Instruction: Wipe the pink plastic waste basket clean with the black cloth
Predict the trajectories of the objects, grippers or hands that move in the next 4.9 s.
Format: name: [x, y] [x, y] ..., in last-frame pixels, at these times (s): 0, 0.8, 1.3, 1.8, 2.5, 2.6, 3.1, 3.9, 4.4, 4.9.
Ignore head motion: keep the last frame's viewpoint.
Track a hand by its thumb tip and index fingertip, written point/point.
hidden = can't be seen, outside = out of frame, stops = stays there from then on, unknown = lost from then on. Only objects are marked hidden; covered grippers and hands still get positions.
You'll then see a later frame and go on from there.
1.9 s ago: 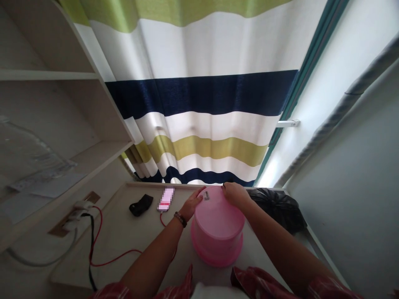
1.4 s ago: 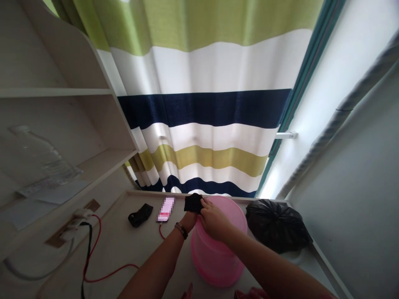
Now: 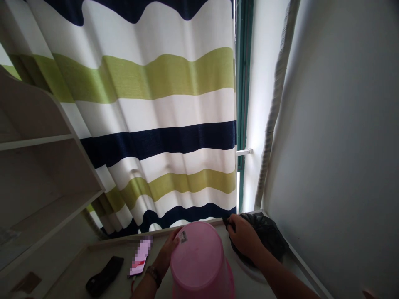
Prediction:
pink plastic waste basket: [201, 262] [197, 269] [194, 270] [195, 269] [193, 269] [193, 268] [195, 269] [196, 268] [194, 266] [193, 266]
black cloth: [228, 222] [214, 229] [184, 226] [174, 233] [187, 276] [193, 272] [209, 229] [178, 237] [185, 269] [207, 243]
left hand: [179, 236]/[185, 229] [177, 238]/[181, 229] [176, 238]/[180, 229] [165, 243]/[172, 237] [174, 252]/[173, 236] stops
right hand: [232, 226]/[230, 227] [212, 232]/[211, 221] [184, 227]/[181, 225] [175, 251]/[165, 242] outside outside [216, 248]/[205, 241] [174, 248]/[168, 242] outside/[174, 293] [214, 256]/[201, 243]

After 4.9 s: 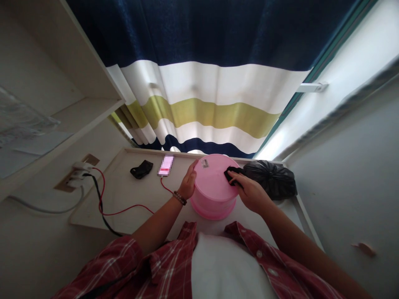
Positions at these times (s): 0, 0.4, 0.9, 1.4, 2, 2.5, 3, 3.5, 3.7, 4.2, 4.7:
black cloth: [233, 174] [224, 162] [212, 166] [217, 189] [235, 172] [219, 157] [201, 163] [212, 188] [227, 187] [229, 166] [207, 167]
right hand: [238, 186]/[227, 173] [223, 164]/[218, 157] [205, 172]/[198, 163] [220, 208]/[209, 206] [238, 186]/[229, 176] [220, 159]/[216, 154] [197, 170]/[195, 169] [217, 201]/[205, 199] [231, 204]/[220, 198] [232, 178]/[221, 170] [208, 177]/[199, 174]

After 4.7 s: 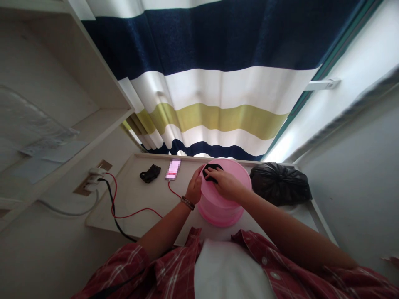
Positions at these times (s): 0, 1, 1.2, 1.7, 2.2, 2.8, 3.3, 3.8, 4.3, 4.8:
black cloth: [213, 171] [237, 173] [228, 164] [214, 187] [242, 180] [234, 182] [278, 158] [234, 167] [222, 188] [237, 197]
right hand: [213, 181]/[204, 178] [239, 183]/[229, 176] [229, 172]/[221, 164] [216, 204]/[204, 193] [247, 193]/[235, 185] [236, 194]/[224, 184] [279, 167]/[274, 151] [237, 171]/[230, 162] [231, 205]/[216, 201] [253, 211]/[237, 206]

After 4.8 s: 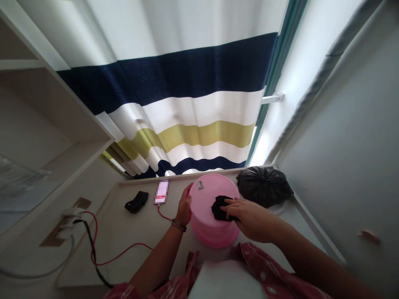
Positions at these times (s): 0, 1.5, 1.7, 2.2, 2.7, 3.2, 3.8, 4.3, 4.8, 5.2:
pink plastic waste basket: [214, 209] [207, 208] [209, 209] [219, 210] [220, 210] [215, 210] [213, 212] [215, 216] [214, 210] [210, 213]
black cloth: [222, 208] [223, 213] [231, 203] [213, 178] [211, 213] [227, 184] [195, 183] [204, 214] [228, 187] [206, 179]
right hand: [237, 218]/[223, 217] [222, 235]/[217, 218] [230, 221]/[224, 206] [213, 189]/[209, 186] [222, 229]/[208, 223] [236, 197]/[225, 190] [200, 193]/[191, 187] [220, 227]/[202, 228] [235, 200]/[227, 192] [213, 189]/[203, 183]

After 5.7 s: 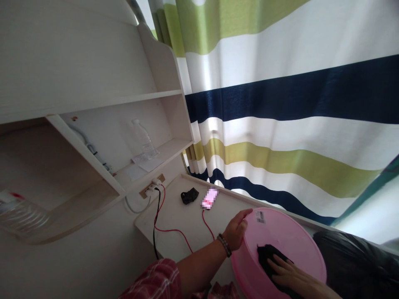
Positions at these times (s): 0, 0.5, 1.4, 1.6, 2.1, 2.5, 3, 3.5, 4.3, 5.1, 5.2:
black cloth: [284, 225] [297, 239] [273, 254] [294, 257] [275, 215] [259, 237] [307, 266] [291, 224] [262, 212] [295, 264] [311, 264]

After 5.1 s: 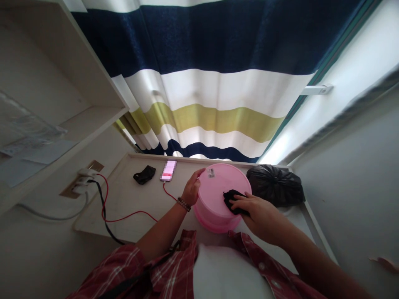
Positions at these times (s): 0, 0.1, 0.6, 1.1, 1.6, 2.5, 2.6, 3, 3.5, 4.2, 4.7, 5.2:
black cloth: [234, 200] [244, 195] [228, 168] [207, 186] [230, 204] [204, 174] [204, 176] [205, 195] [236, 204] [224, 165] [199, 177] [194, 202]
right hand: [244, 214]/[229, 209] [252, 208]/[238, 202] [231, 181]/[223, 172] [214, 203]/[201, 193] [245, 220]/[226, 215] [210, 185]/[198, 177] [210, 187]/[197, 180] [216, 212]/[198, 204] [255, 226]/[235, 215] [224, 169]/[220, 162] [201, 180]/[195, 182] [201, 216]/[198, 217]

